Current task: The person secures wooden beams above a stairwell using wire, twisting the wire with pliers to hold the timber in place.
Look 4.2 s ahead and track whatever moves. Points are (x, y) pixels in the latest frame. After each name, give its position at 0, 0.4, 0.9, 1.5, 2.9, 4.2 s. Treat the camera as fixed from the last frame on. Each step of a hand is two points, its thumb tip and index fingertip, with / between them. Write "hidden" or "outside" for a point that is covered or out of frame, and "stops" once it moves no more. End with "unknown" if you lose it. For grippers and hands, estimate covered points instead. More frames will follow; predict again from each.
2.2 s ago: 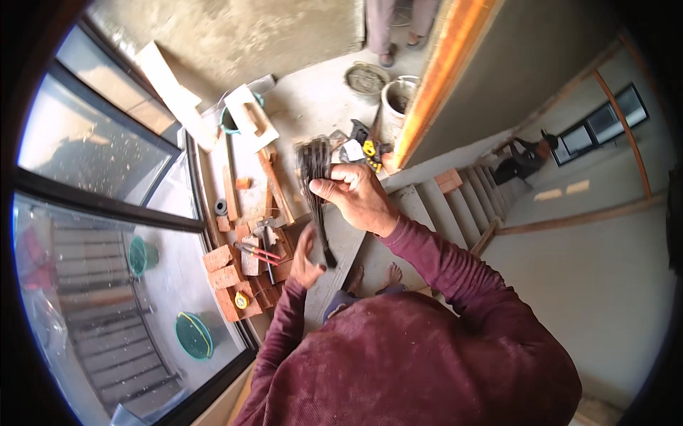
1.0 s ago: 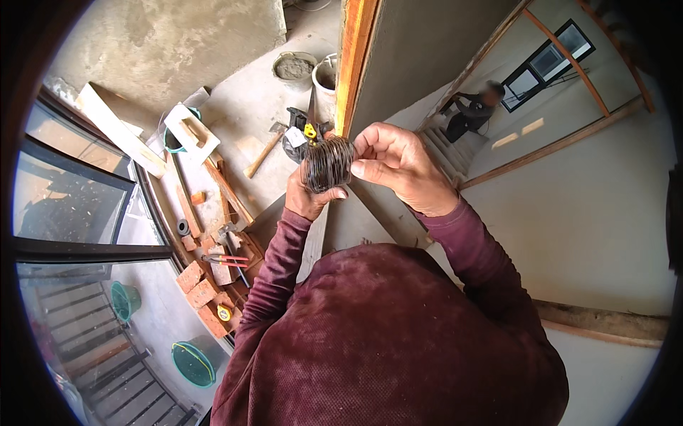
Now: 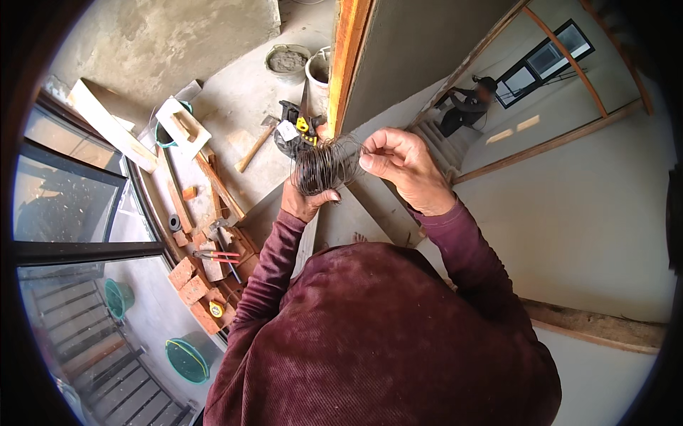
coil of dark tie wire: (319, 169) (312, 177) (325, 168) (324, 173) (293, 184) (189, 273)
left hand: (342, 197)/(325, 164) (340, 201)/(327, 173) (343, 194)/(328, 165) (343, 197)/(328, 160) (326, 209)/(312, 174) (200, 274)/(192, 279)
right hand: (361, 161)/(365, 159) (362, 160)/(367, 162) (358, 168)/(359, 166) (364, 158)/(366, 162) (353, 144)/(345, 144) (496, 110)/(493, 103)

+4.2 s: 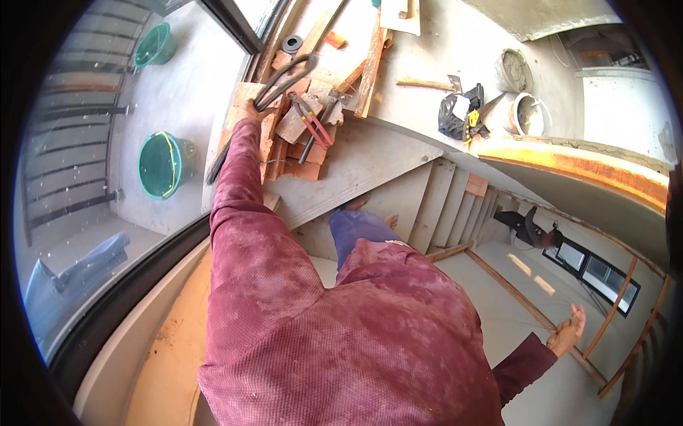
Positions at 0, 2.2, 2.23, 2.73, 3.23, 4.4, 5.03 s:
coil of dark tie wire: (261, 101) (312, 153) stops
length of thin tie wire: hidden (544, 228) (546, 225) (554, 208) (537, 250) (552, 204) (545, 211)
left hand: (268, 112)/(252, 106) (537, 104)/(537, 109) (543, 93)/(543, 99) (533, 25)/(537, 25) outside outside outside
right hand: (583, 308)/(585, 301) (541, 298)/(544, 292) (535, 296)/(538, 289) (532, 303)/(530, 300) (536, 337)/(529, 330) (547, 338)/(547, 330) (541, 308)/(540, 303)

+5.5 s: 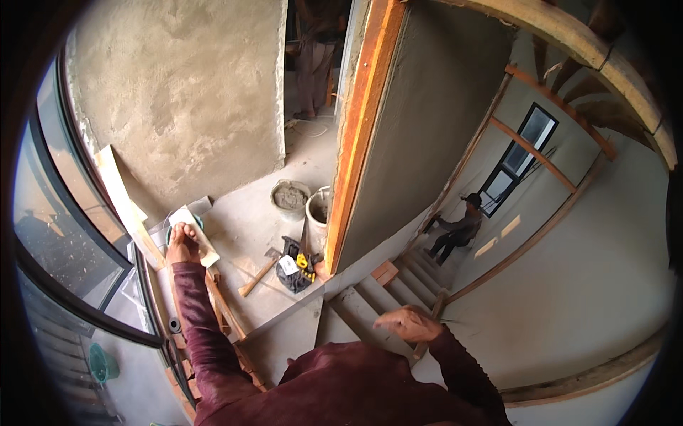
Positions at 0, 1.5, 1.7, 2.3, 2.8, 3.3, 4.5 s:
length of thin tie wire: (293, 288) (322, 276) (356, 277) (398, 228) (414, 168) (584, 264) (633, 86)
left hand: (176, 226)/(181, 227) (238, 158)/(239, 157) (273, 151)/(278, 151) (351, 48)/(359, 50) outside unknown
right hand: (384, 329)/(377, 324) (404, 347)/(401, 348) (438, 346)/(432, 347) (389, 397)/(392, 393) (380, 394)/(392, 361) (506, 301)/(490, 282) (629, 79)/(620, 84)

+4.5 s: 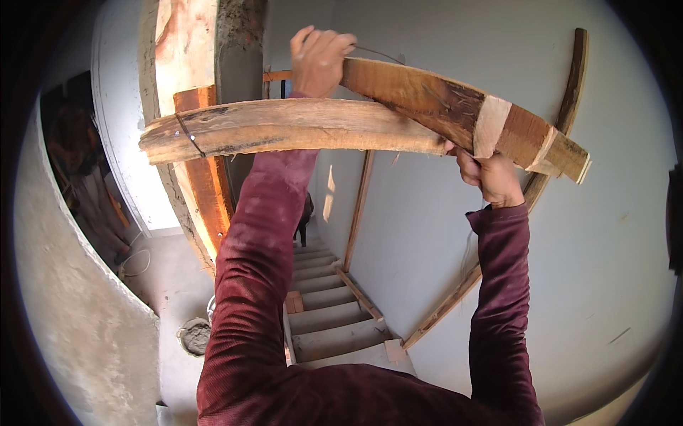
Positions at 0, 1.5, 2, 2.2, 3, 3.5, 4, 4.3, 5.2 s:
length of thin tie wire: (470, 149) (441, 124) (444, 75) (439, 73) (412, 119) (415, 100) (445, 158) (438, 151) (385, 162)
long squared wooden beam: (411, 94) (374, 81) (373, 89) (380, 89) (345, 96) (393, 89) (383, 93) stops
left hand: (351, 51)/(353, 40) (320, 79)/(344, 66) (315, 65)/(347, 67) (322, 66)/(353, 68) (313, 92)/(338, 90) (333, 79)/(342, 81) (283, 126)/(289, 113) (311, 135)/(315, 129) (365, 180)/(367, 177)
right hand: (465, 142)/(457, 151) (451, 168)/(432, 164) (440, 164)/(433, 143) (434, 158)/(426, 151) (431, 194)/(434, 153) (442, 123)/(429, 112) (447, 137)/(443, 148) (443, 146)/(434, 148) (384, 167)/(385, 170)

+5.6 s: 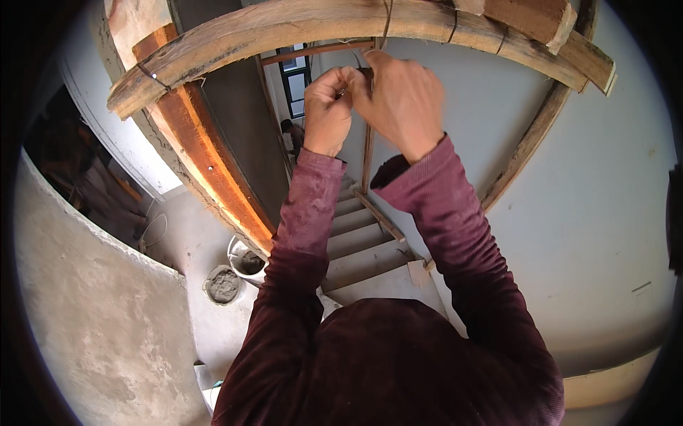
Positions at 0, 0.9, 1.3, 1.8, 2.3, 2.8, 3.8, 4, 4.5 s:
red-handled pliers: hidden hidden hidden (369, 412) (380, 408) (350, 411) (498, 162) (461, 140) (431, 126)
left hand: (358, 85)/(363, 81) (380, 103)/(380, 108) (413, 183)/(409, 166) (385, 389)/(388, 390) (384, 386)/(387, 389) (368, 397)/(357, 400) (368, 72)/(402, 79) (389, 78)/(392, 86) (393, 86)/(391, 93)
right hand: (357, 71)/(370, 74) (384, 56)/(384, 55) (363, 58)/(353, 64) (401, 86)/(391, 85) (421, 300)/(419, 300) (390, 363)/(384, 360) (482, 187)/(479, 156) (452, 168)/(458, 130) (427, 154)/(440, 118)

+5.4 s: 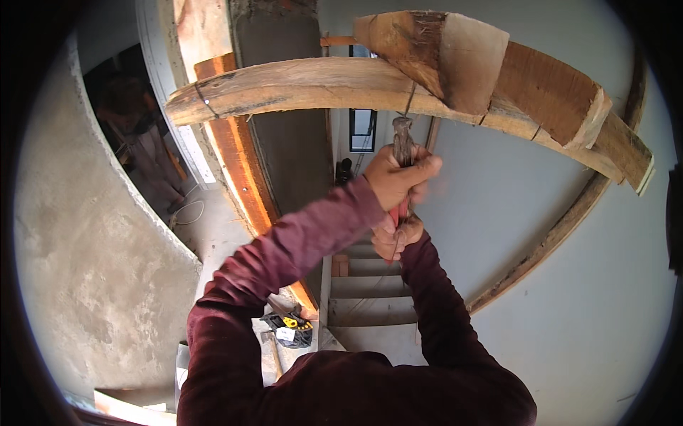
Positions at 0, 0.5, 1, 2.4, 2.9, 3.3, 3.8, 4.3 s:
length of thin tie wire: (407, 112) (397, 110) (399, 107) (390, 116) (396, 115) stops
red-handled pliers: (401, 170) (399, 165) (400, 156) (394, 179) (402, 192) (397, 196) (398, 188) (404, 188)
left hand: (431, 154)/(428, 167) (420, 147)/(410, 158) (415, 138)/(411, 155) (412, 185)/(415, 187) (399, 152)/(440, 197) (394, 152)/(438, 201) (406, 161)/(434, 194) (405, 149)/(420, 189)
right hand: (402, 236)/(394, 228) (382, 212)/(388, 197) (407, 215)/(405, 204) (380, 247)/(383, 235) (408, 219)/(382, 210) (415, 225)/(379, 214) (418, 222)/(385, 202) (404, 246)/(413, 215)

